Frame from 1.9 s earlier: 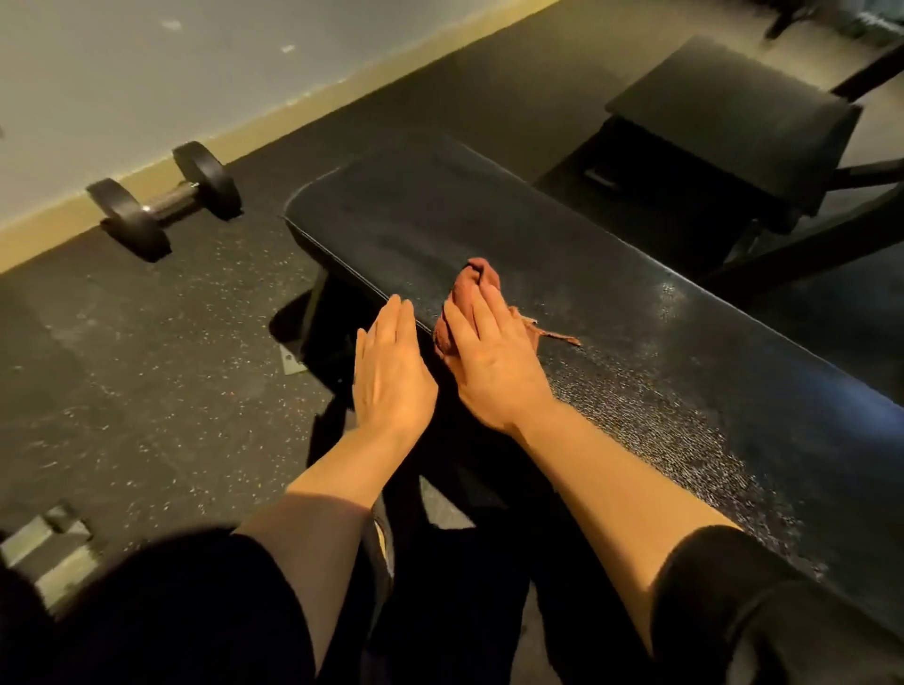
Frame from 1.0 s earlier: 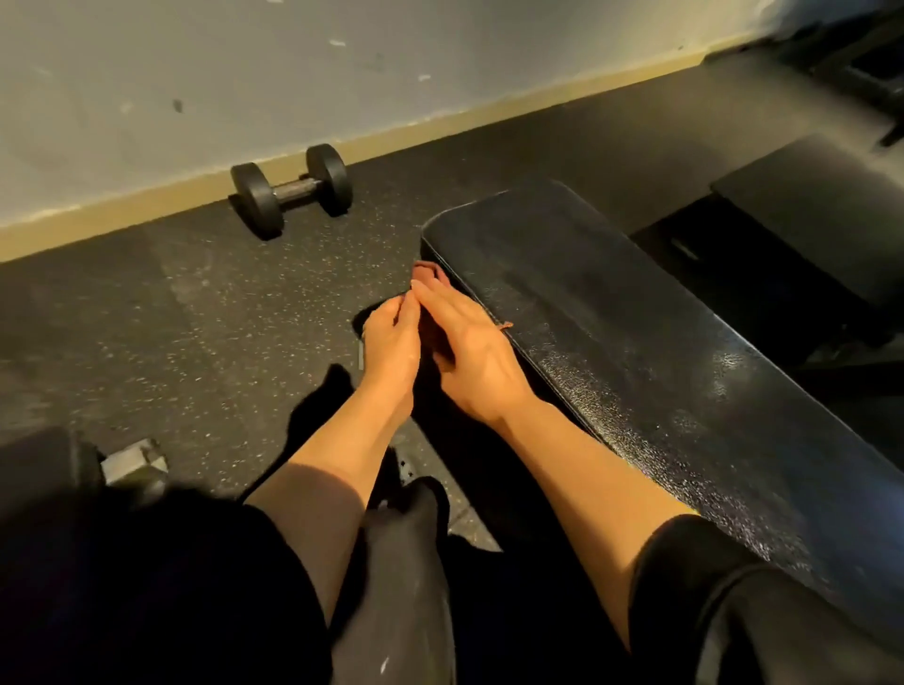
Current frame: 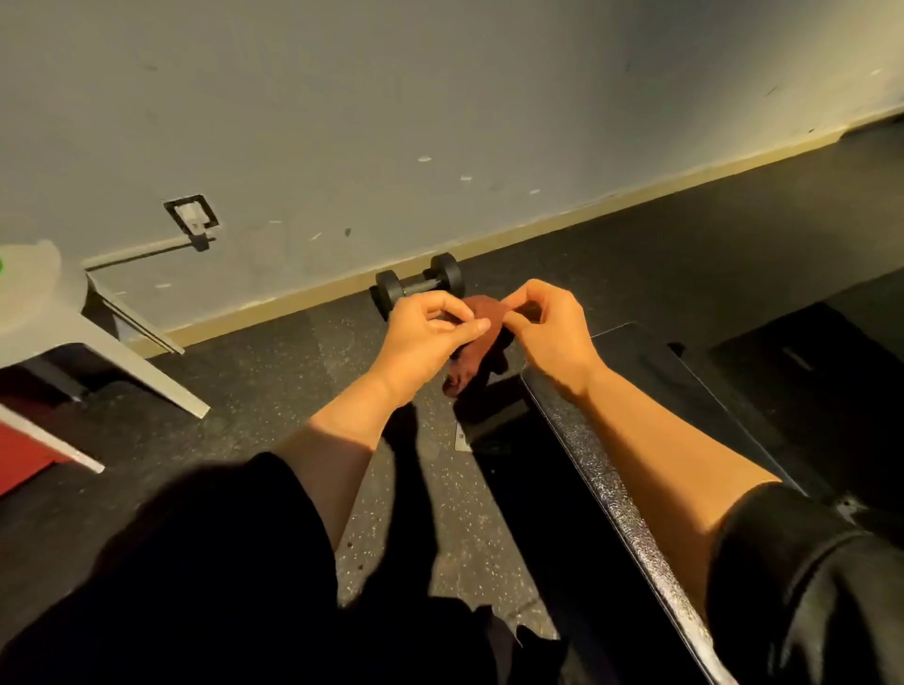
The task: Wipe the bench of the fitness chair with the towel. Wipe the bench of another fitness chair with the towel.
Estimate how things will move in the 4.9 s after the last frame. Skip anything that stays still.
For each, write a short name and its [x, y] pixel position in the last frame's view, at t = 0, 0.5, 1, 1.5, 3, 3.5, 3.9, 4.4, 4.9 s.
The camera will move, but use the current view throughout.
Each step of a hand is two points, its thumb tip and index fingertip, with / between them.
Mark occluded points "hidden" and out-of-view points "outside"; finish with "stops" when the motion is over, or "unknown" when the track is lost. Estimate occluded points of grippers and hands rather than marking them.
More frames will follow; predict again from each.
reddish-brown towel: [476, 339] [57, 14] outside hidden hidden hidden hidden hidden hidden
left hand: [483, 328]/[475, 324] outside outside unknown
right hand: [503, 315]/[499, 315] [161, 22]/[135, 12] outside unknown

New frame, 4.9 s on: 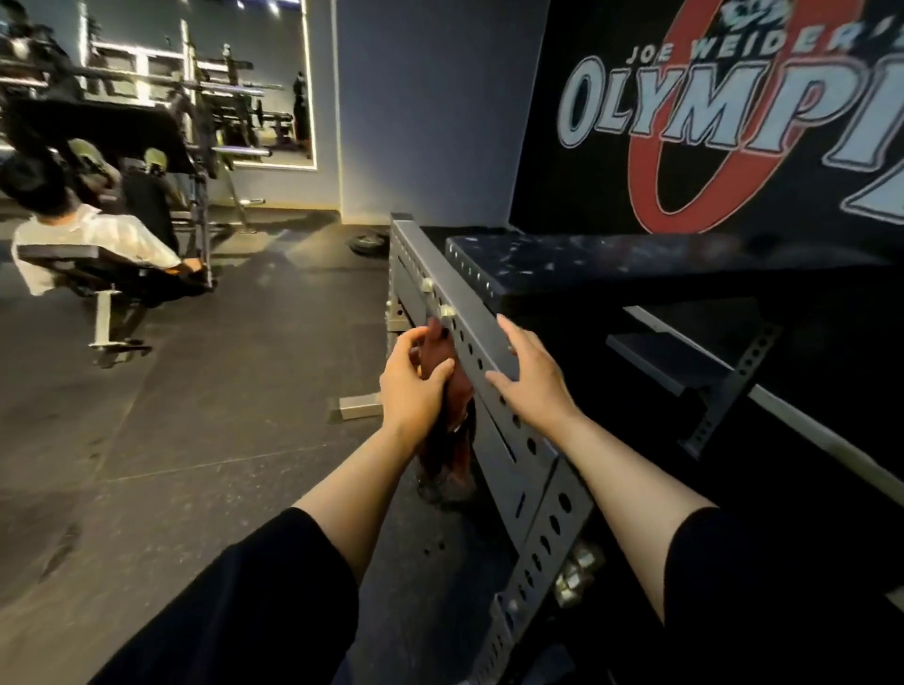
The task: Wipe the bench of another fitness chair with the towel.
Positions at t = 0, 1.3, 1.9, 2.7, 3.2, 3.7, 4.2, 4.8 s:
reddish-brown towel: [448, 388] [474, 286] [468, 287] [470, 278] [470, 284] [474, 287] [479, 290] [454, 266]
left hand: [450, 359]/[435, 330] [483, 283]/[477, 274] [485, 288]/[481, 280] [480, 282]/[478, 272] [473, 282]/[466, 272] [484, 287]/[478, 282] [489, 295]/[486, 288] [453, 267]/[451, 259]
right hand: [488, 370]/[501, 312] [498, 269]/[500, 278] [500, 288]/[505, 274] [499, 287]/[504, 273] [499, 289]/[505, 274] [499, 289]/[505, 275] [499, 291]/[505, 277] [497, 286]/[505, 268]

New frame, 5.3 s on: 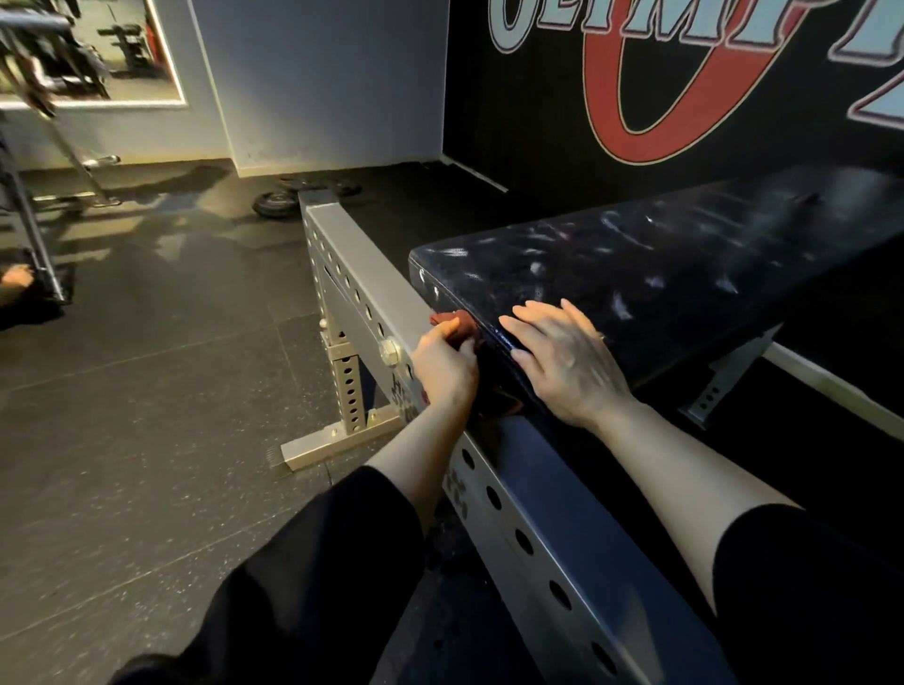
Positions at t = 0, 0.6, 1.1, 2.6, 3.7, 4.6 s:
reddish-brown towel: [455, 335] [513, 397] [535, 427] [483, 371] [470, 382] [466, 357]
left hand: [466, 340]/[463, 322] [529, 411]/[541, 391] [546, 422]/[542, 406] [484, 363]/[489, 351] [447, 328]/[455, 322] [451, 320]/[450, 316]
right hand: [517, 347]/[506, 314] [538, 341]/[522, 318] [581, 403]/[576, 385] [517, 350]/[503, 318] [516, 359]/[507, 324] [518, 363]/[513, 324]

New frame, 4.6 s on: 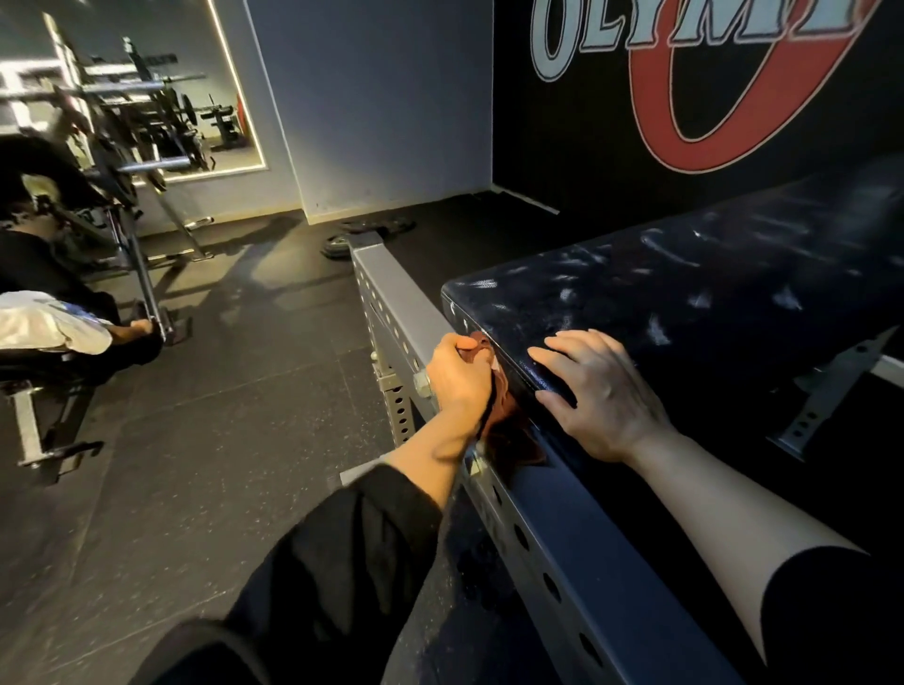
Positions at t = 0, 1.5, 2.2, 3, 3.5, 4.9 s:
reddish-brown towel: [494, 388] [453, 329] [458, 334] [445, 315] [412, 278] [421, 303]
left hand: [478, 352]/[476, 348] [461, 337]/[463, 324] [463, 341]/[462, 329] [439, 323]/[450, 308] [423, 279]/[422, 275] [421, 316]/[423, 296]
right hand: [541, 395]/[536, 354] [505, 356]/[507, 310] [506, 356]/[506, 305] [505, 354]/[503, 315] [507, 357]/[509, 322] [506, 356]/[506, 325]

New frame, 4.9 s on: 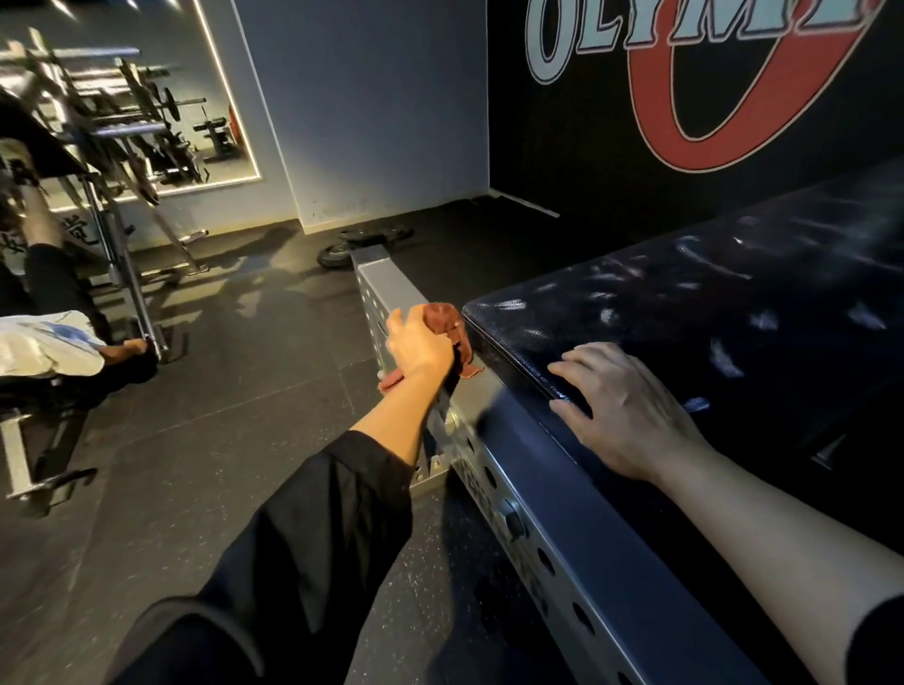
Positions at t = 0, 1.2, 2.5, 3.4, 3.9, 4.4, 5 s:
reddish-brown towel: [441, 328] [459, 365] [609, 508] outside hidden hidden hidden
left hand: [442, 342]/[442, 319] [482, 368]/[467, 349] [629, 513]/[617, 474] outside unknown
right hand: [552, 395]/[548, 356] [552, 399]/[551, 358] [721, 488]/[709, 460] outside unknown

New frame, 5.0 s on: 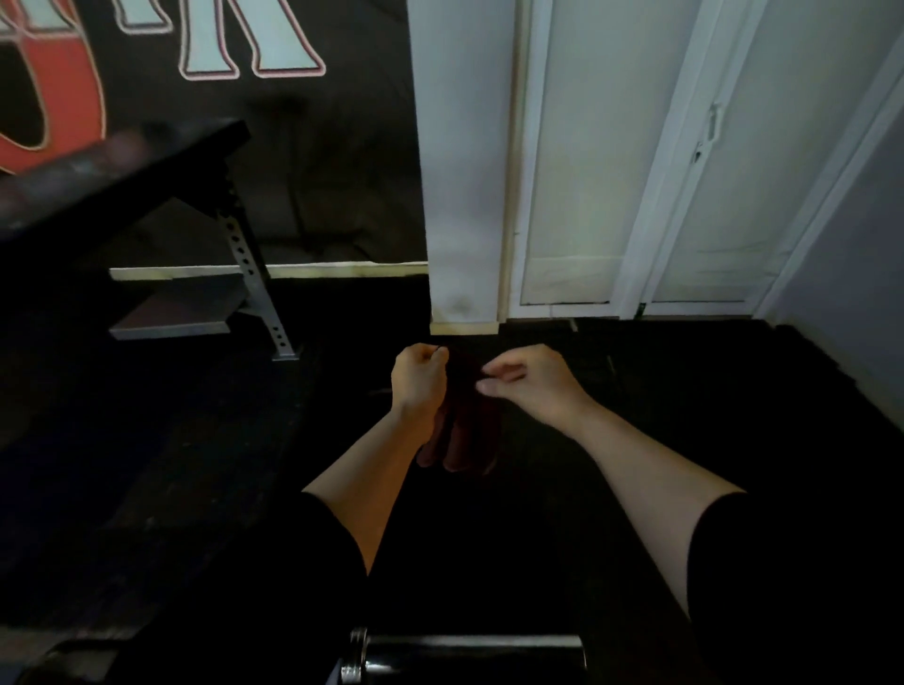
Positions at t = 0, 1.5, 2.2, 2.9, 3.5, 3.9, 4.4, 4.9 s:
reddish-brown towel: [463, 417] [382, 210] [221, 132] [175, 129] [176, 133] [154, 139] [131, 155] [75, 168]
left hand: [441, 349]/[450, 363] [355, 204]/[347, 207] [224, 135]/[216, 130] [178, 124]/[171, 119] [188, 143]/[173, 147] [179, 162]/[157, 154] [157, 173]/[134, 168] [130, 171]/[111, 186]
right hand: [479, 388]/[478, 372] [383, 197]/[384, 180] [231, 147]/[208, 122] [185, 133]/[163, 119] [184, 136]/[166, 133] [163, 141]/[144, 140] [143, 159]/[122, 157] [87, 170]/[61, 170]

